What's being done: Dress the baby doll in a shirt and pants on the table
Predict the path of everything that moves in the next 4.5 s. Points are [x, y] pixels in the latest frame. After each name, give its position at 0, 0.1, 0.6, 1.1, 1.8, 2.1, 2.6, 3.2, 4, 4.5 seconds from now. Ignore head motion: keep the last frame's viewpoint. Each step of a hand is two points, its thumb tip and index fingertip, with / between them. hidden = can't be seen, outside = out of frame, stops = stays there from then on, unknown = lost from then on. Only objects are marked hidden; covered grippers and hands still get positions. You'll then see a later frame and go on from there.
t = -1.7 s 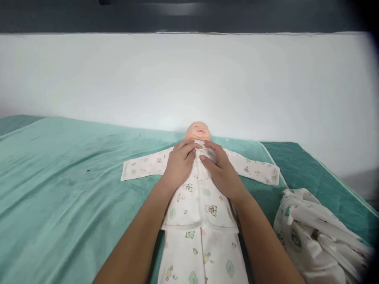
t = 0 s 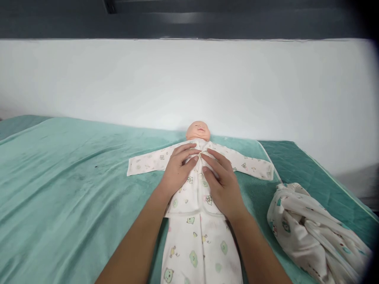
white baby shirt with green print: [199, 177] [199, 178] [199, 178] [199, 177] [201, 179] [201, 178] [201, 178] [203, 178] [170, 162] [170, 172]
left hand: [196, 157]/[203, 153] [196, 157]/[203, 153] [196, 157]/[204, 153] [200, 163]/[202, 163] [200, 178]/[202, 181] [197, 178]/[201, 181] [205, 179]/[202, 175] [207, 179]/[207, 173] [153, 145]/[152, 148] [177, 152]/[176, 154]
right hand: [207, 169]/[201, 155] [205, 170]/[198, 156] [207, 168]/[202, 156] [207, 170]/[207, 170] [205, 178]/[205, 179] [206, 177]/[204, 177] [205, 175]/[205, 176] [206, 171]/[208, 176] [231, 163]/[232, 158] [223, 157]/[221, 149]

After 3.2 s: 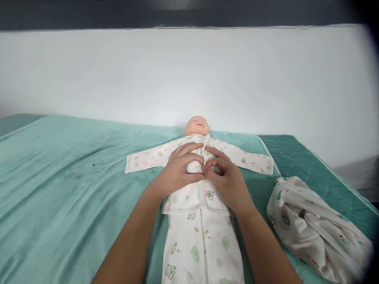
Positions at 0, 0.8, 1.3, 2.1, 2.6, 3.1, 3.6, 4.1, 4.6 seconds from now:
baby doll: [198, 163] [198, 163] [198, 163] [198, 163] [198, 163] [198, 163] [195, 163] [200, 167] [213, 170]
white baby shirt with green print: [201, 174] [167, 158] [168, 169] [228, 166] [229, 176] [163, 180] [166, 178] [168, 179] [174, 179]
left hand: [206, 174]/[206, 169] [150, 141]/[149, 145] [175, 148]/[174, 150] [161, 146]/[165, 140] [168, 154]/[176, 141] [162, 156]/[170, 144] [159, 148]/[161, 147] [153, 149]/[159, 144] [150, 155]/[157, 146]
right hand: [204, 166]/[206, 171] [230, 158]/[231, 153] [222, 152]/[220, 144] [230, 141]/[225, 132] [224, 154]/[215, 141] [220, 152]/[208, 142] [163, 153]/[161, 150] [167, 154]/[166, 149] [177, 146]/[178, 142]

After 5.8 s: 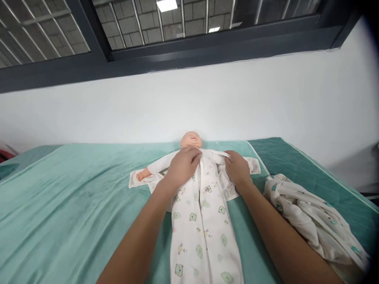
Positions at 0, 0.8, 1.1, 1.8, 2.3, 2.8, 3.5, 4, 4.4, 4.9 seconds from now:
baby doll: [198, 174] [191, 172] [188, 169] [190, 175] [187, 173] stops
white baby pants with green print: [203, 221] [203, 221] [203, 221] [203, 221] [192, 217] [188, 218] [191, 248] [190, 230] [193, 242] [193, 252]
left hand: [197, 157]/[203, 157] [212, 161]/[216, 155] [205, 155]/[208, 151] [214, 163]/[216, 157] [180, 160]/[181, 155] [183, 171]/[179, 169] [171, 175]/[171, 175] [174, 167]/[174, 168] [171, 199]/[170, 202] [169, 198]/[169, 194]
right hand: [229, 157]/[224, 153] [237, 156]/[232, 156] [238, 157]/[235, 155] [239, 154]/[236, 152] [206, 164]/[201, 158] [188, 172]/[190, 158] [209, 192]/[223, 202] [201, 196]/[206, 186] [207, 190]/[213, 191] [203, 209]/[219, 221]

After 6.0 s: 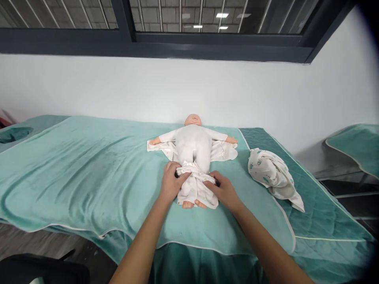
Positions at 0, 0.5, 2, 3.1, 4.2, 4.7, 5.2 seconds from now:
white baby pants with green print: [196, 185] [193, 179] [197, 191] [230, 173] [215, 180] [204, 151] [178, 159]
left hand: [188, 172]/[183, 170] [186, 166]/[183, 163] [187, 193]/[189, 189] [187, 153]/[194, 150] [192, 124]/[164, 136] [231, 10]/outside [183, 140]/[172, 132]
right hand: [205, 183]/[207, 181] [196, 193]/[203, 177] [208, 195]/[206, 189] [222, 146]/[249, 141] [271, 148]/[274, 142] unknown

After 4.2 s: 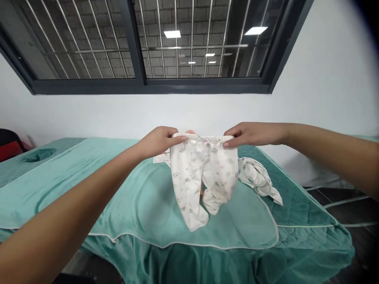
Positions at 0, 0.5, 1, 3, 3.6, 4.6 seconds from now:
baby doll: [195, 158] [195, 158] [195, 158] [141, 150] stops
white baby shirt with green print: [164, 159] [164, 159] [164, 159] [164, 159] [183, 145] [194, 156]
white baby pants with green print: [203, 170] [191, 146] [180, 162] [147, 190] [163, 181] [204, 167]
left hand: [187, 137]/[173, 145] [195, 103]/[190, 94] [183, 147]/[176, 143] [133, 151]/[129, 154] [164, 172]/[168, 171] [203, 175]/[202, 155]
right hand: [224, 146]/[231, 145] [189, 112]/[194, 112] [194, 159]/[195, 160] [166, 138]/[169, 140] [190, 153]/[189, 155] [199, 162]/[189, 160]

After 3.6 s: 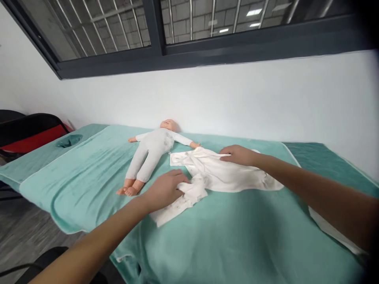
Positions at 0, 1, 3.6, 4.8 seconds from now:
white baby shirt with green print: [228, 171] hidden outside outside
white baby pants with green print: [181, 199] [267, 217] outside outside
white baby garment with teal print: [332, 229] [332, 229] [342, 206] [255, 191]
left hand: [182, 189]/[188, 185] [278, 256]/[278, 202] unknown
right hand: [222, 159]/[219, 159] [257, 206]/[231, 190] [342, 216]/[344, 201] [241, 197]/[238, 171]

